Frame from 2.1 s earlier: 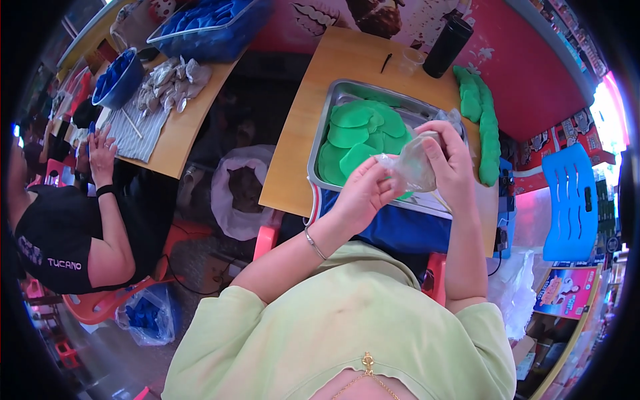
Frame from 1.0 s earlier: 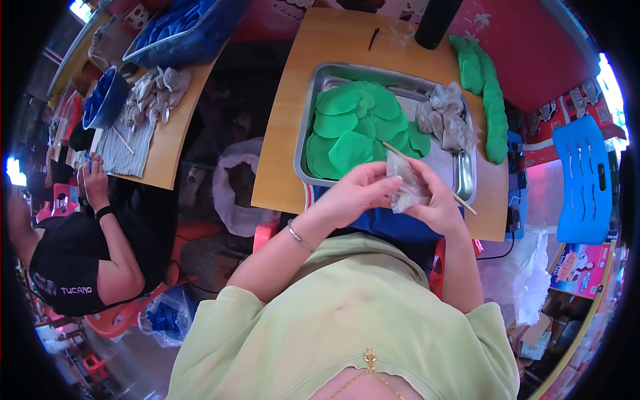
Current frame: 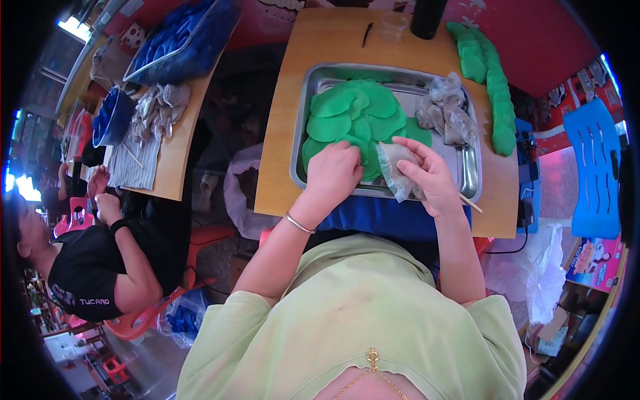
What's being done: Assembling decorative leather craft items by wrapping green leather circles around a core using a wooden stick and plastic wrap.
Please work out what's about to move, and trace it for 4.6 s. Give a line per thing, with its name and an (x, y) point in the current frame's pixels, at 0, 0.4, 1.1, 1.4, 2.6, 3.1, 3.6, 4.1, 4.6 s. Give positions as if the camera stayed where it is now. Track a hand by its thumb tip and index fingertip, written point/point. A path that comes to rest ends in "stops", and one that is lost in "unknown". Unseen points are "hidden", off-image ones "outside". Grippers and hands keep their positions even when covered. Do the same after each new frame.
small clear plastic bag of beige filling: (399, 169) (403, 168) (383, 169) (385, 165) (387, 171) (386, 174) (391, 175) (386, 160) (393, 156)
thin wooden stick: (465, 200) (465, 200) (452, 192) (452, 191) (448, 187) (448, 187) (452, 188) (451, 184) (456, 187)
green leather circle: (357, 149) (355, 147) (366, 142) (370, 139) (366, 140) (376, 146) (378, 147) (377, 134) (382, 132)
left hand: (362, 168)/(355, 164) (358, 164)/(352, 161) (367, 154)/(365, 149) (369, 154)/(368, 151) (376, 162)/(370, 155) (378, 162)/(372, 155) (384, 168)/(378, 161) (377, 145)/(369, 144) (384, 148)/(379, 144)
right hand: (403, 160)/(397, 141) (408, 153)/(401, 142) (385, 157)/(386, 151) (388, 152)/(390, 142) (385, 158)/(391, 147) (387, 157)/(393, 151) (390, 154)/(399, 147) (386, 167)/(388, 139) (397, 148)/(399, 136)

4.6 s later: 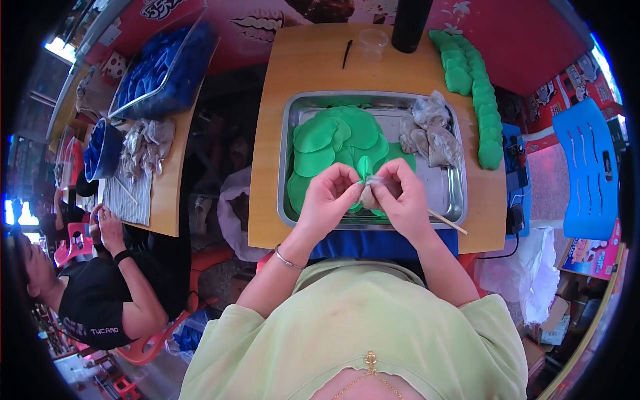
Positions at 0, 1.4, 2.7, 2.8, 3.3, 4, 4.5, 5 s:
small clear plastic bag of beige filling: (375, 192) (382, 187) (379, 176) (378, 178) (378, 181) (369, 190) (378, 178) (369, 173)
thin wooden stick: (439, 217) (441, 220) (445, 224) (443, 223) (440, 220) (434, 218) (439, 215) (425, 207)
green leather circle: (363, 170) (363, 170) (350, 174) (351, 172) (356, 168) (357, 162) (361, 164) (349, 169)
right hand: (379, 183)/(381, 170) (379, 184)/(384, 175) (379, 178)/(373, 160) (377, 180)/(372, 164) (368, 183)/(371, 173) (373, 187)/(369, 176) (371, 178)/(376, 165) (365, 181)/(367, 161)

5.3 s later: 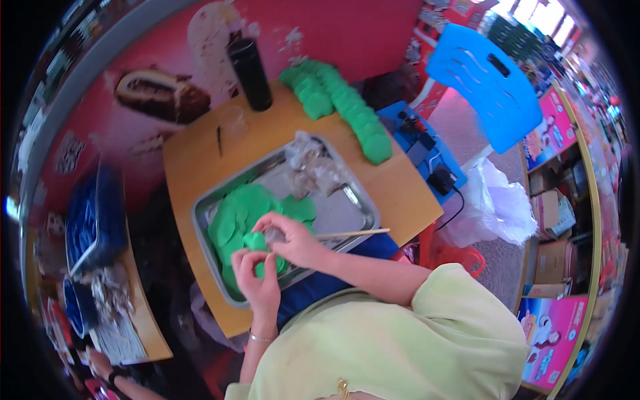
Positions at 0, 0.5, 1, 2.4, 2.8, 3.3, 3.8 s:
small clear plastic bag of beige filling: (274, 237) (289, 241) (272, 249) (281, 251) (289, 257) (295, 258) (294, 250)
thin wooden stick: (338, 235) (357, 237) hidden (347, 248) (349, 244) (349, 242) (353, 241)
green leather circle: (255, 244) (275, 258) (258, 265) (266, 264) (272, 264) (280, 264) (278, 251)
left hand: (273, 255)/(269, 256) (280, 263)/(266, 240) (265, 262)/(254, 255) (278, 263)/(260, 261) (279, 262)/(267, 258) (279, 261)/(276, 262) (281, 256)/(280, 259)
right hand: (273, 241)/(262, 228) (288, 249)/(276, 239) (282, 270)/(265, 239) (277, 258)/(272, 243) (291, 256)/(283, 254) (297, 256)/(286, 255) (295, 247)/(287, 242)

